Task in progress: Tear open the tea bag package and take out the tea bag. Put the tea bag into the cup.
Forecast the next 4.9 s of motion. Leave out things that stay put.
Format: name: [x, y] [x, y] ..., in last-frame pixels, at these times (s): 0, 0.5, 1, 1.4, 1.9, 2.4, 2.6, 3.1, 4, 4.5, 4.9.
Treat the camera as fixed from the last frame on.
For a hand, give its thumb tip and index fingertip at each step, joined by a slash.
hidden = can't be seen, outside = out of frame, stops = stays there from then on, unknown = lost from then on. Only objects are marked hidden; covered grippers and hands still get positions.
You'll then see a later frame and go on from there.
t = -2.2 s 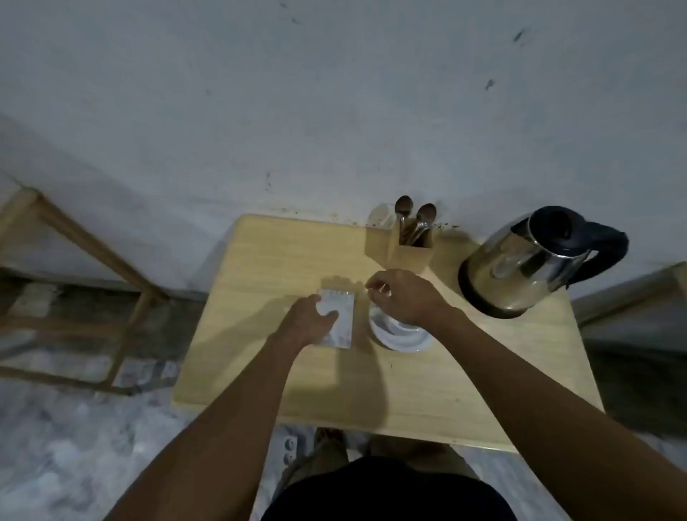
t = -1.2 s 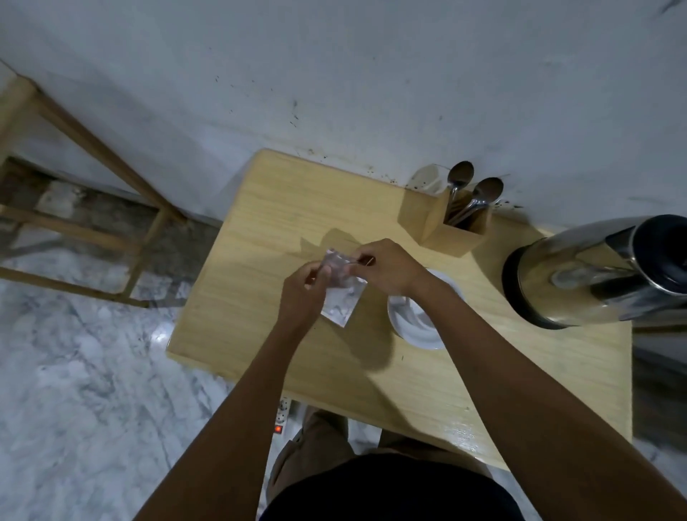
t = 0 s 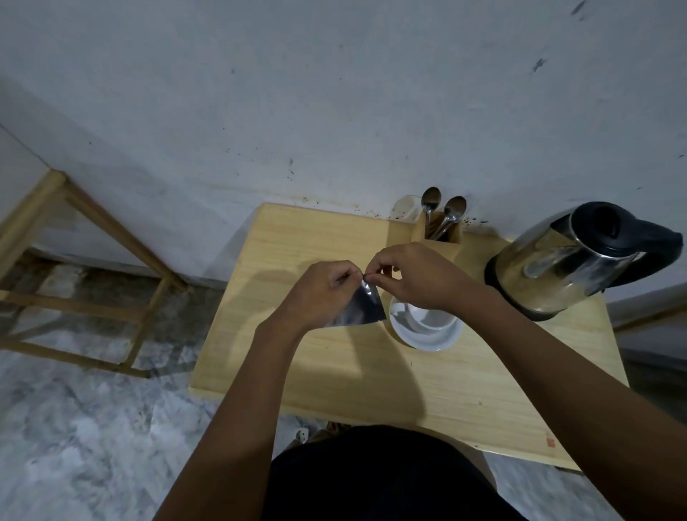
silver foil tea packet: [360, 305] [353, 311] [351, 314] [356, 310] [363, 314] [367, 301] [366, 297] [347, 301] [362, 302] [331, 304] [332, 305]
narrow silver foil strip: hidden hidden hidden hidden hidden hidden hidden [377, 271] [401, 247] [367, 294] [353, 300]
left hand: [357, 273]/[367, 285] [358, 264]/[368, 277] [356, 262]/[365, 279] [362, 260]/[362, 285] [365, 269]/[380, 281] [368, 256]/[380, 269] [369, 254]/[381, 264] [353, 258]/[358, 269] [361, 276]/[360, 267] [332, 278]/[333, 274] [330, 278]/[333, 273]
right hand: [365, 278]/[367, 281] [368, 271]/[372, 275] [369, 270]/[375, 278] [370, 258]/[369, 261] [376, 263]/[373, 263] [378, 253]/[373, 256] [387, 252]/[381, 255] [392, 253]/[386, 255] [418, 230]/[412, 229] [370, 273]/[368, 274] [359, 275]/[349, 285]

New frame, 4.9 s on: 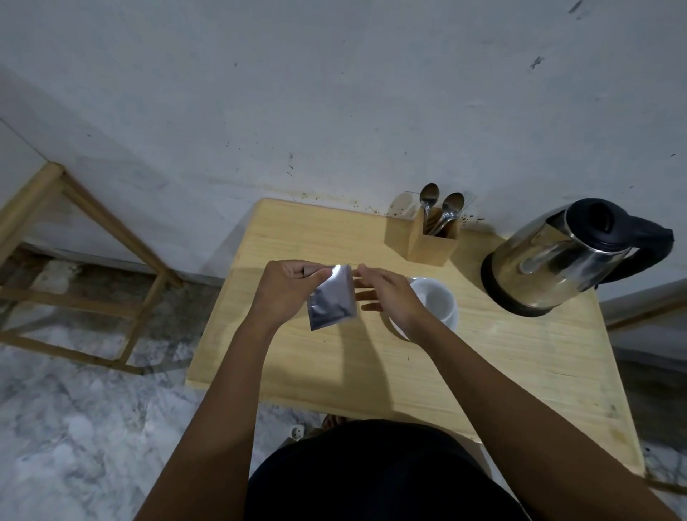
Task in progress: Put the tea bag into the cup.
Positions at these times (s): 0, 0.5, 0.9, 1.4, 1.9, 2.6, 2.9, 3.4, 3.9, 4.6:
silver foil tea packet: [332, 298] [420, 307] [440, 310] [444, 294] [439, 288] [437, 289] [434, 287] [441, 284] [444, 282] [448, 285]
narrow silver foil strip: [353, 292] [336, 297] stops
left hand: [330, 270]/[333, 266] [413, 277]/[413, 276] [433, 290]/[434, 290] [415, 288]/[419, 289] [410, 290]/[412, 291] [415, 284]/[417, 288] [411, 282]/[410, 285] [416, 283]/[417, 283] [420, 279]/[421, 281] [424, 280]/[424, 285]
right hand: [359, 268]/[348, 279] [437, 308]/[430, 295] [463, 332]/[457, 318] [474, 298]/[466, 290] [461, 282]/[456, 279] [454, 278]/[448, 273] [453, 282]/[449, 278] [463, 275]/[460, 273] [460, 275]/[463, 278] [467, 287]/[464, 290]

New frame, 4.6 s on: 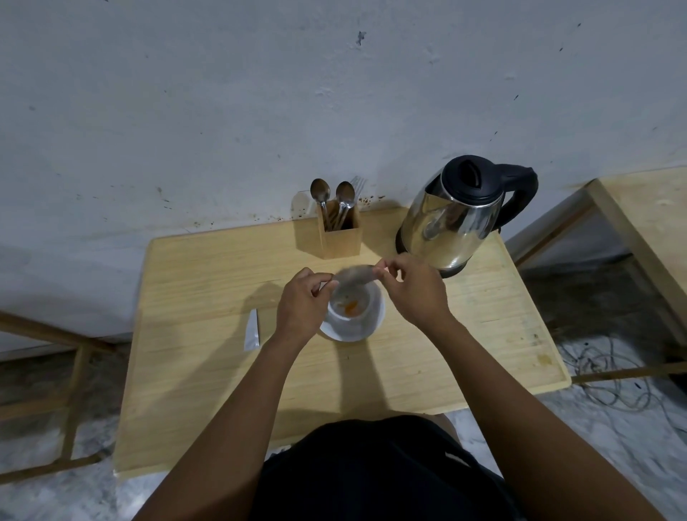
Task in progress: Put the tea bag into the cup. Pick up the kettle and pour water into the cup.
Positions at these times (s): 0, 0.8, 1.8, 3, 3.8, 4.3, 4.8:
silver foil tea packet: [355, 278] [332, 285] [286, 315] stops
steel electric kettle with black handle: [454, 216] [454, 216] [454, 216] [449, 220] [452, 218] [450, 221] [447, 253]
left hand: [334, 280]/[336, 284] [319, 284]/[323, 290] [292, 332]/[285, 321] [324, 298]/[329, 308] [328, 296]/[331, 306] [331, 295]/[331, 304] [329, 298]/[331, 310]
right hand: [374, 274]/[372, 278] [349, 306]/[353, 305] [327, 319]/[352, 276] [505, 172]/[511, 165] [500, 181]/[523, 193] [493, 187]/[519, 198] [457, 215]/[483, 216]

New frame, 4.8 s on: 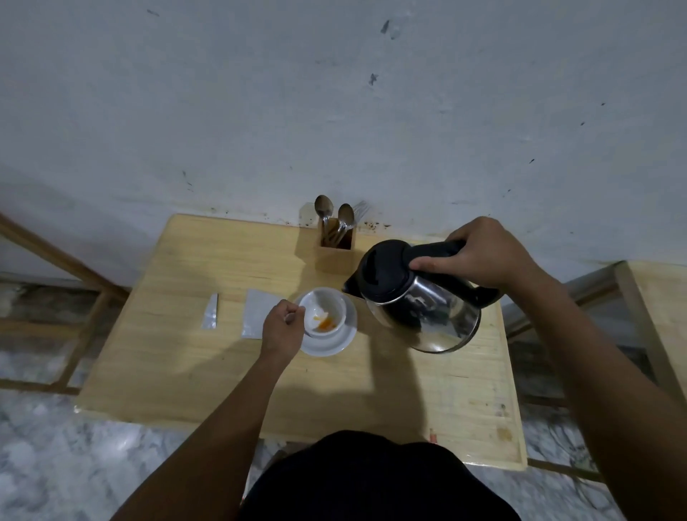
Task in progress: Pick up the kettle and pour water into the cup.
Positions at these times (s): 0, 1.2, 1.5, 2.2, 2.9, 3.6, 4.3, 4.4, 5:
steel electric kettle with black handle: [415, 298] [414, 301] [418, 297] [424, 301] [430, 309] [433, 310] [413, 304] [415, 301] [448, 255]
right hand: [414, 264]/[451, 271] [369, 261]/[425, 258] [373, 258]/[434, 253] [376, 259]/[438, 254] [382, 265]/[446, 262] [385, 267]/[448, 266] [419, 272]/[461, 281] [433, 269]/[468, 281] [490, 223]/[506, 246]

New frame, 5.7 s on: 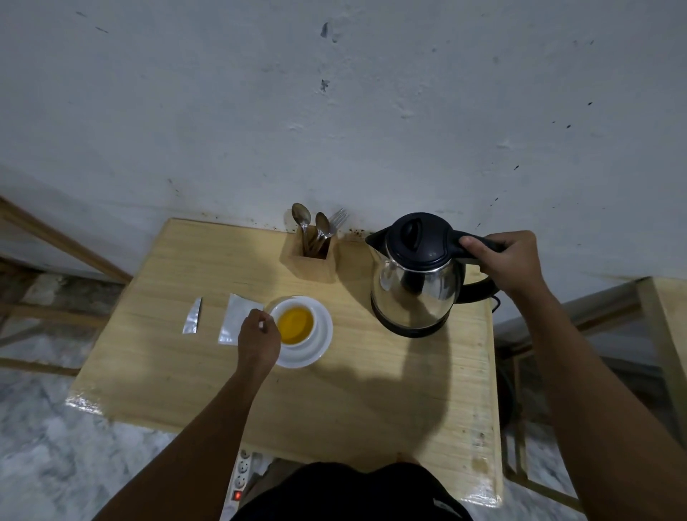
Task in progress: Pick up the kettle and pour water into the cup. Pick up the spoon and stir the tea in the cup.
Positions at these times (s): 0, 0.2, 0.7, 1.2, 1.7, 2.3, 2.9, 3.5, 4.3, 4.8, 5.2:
steel electric kettle with black handle: [415, 273] [421, 278] [420, 278] [432, 275] stops
metal spoon: [321, 232] [321, 232] [321, 232] [321, 232] [321, 233] [309, 255] [319, 331] [319, 337] [306, 337] [300, 315] [290, 328]
right hand: [461, 237]/[474, 261] [476, 233]/[488, 272] [489, 239]/[479, 241] [306, 242]/[307, 238] [329, 224]/[332, 227] [323, 218]/[323, 218] [306, 322]/[307, 319] [324, 348]/[310, 345] [321, 341]/[324, 341] [302, 303]/[309, 309] [294, 315]/[306, 322]

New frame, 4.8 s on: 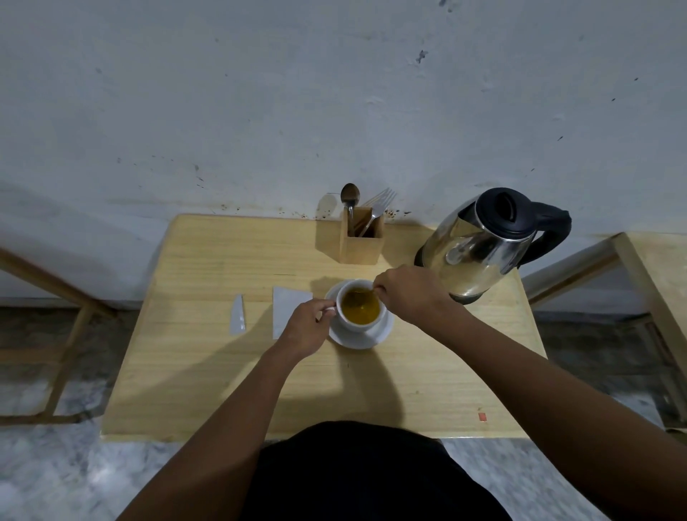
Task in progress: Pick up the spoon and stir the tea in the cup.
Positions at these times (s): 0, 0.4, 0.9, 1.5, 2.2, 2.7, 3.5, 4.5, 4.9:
metal spoon: [374, 293] [369, 306] [379, 302] [378, 301] [378, 299] [385, 302] [392, 307] [379, 312] [397, 303]
right hand: [380, 279]/[380, 286] [376, 292]/[386, 297] [391, 287]/[400, 295] [388, 285]/[397, 291] [389, 284]/[394, 287] [408, 313]/[403, 312] [414, 329]/[408, 320] [416, 320]/[394, 324] [414, 334]/[402, 332]

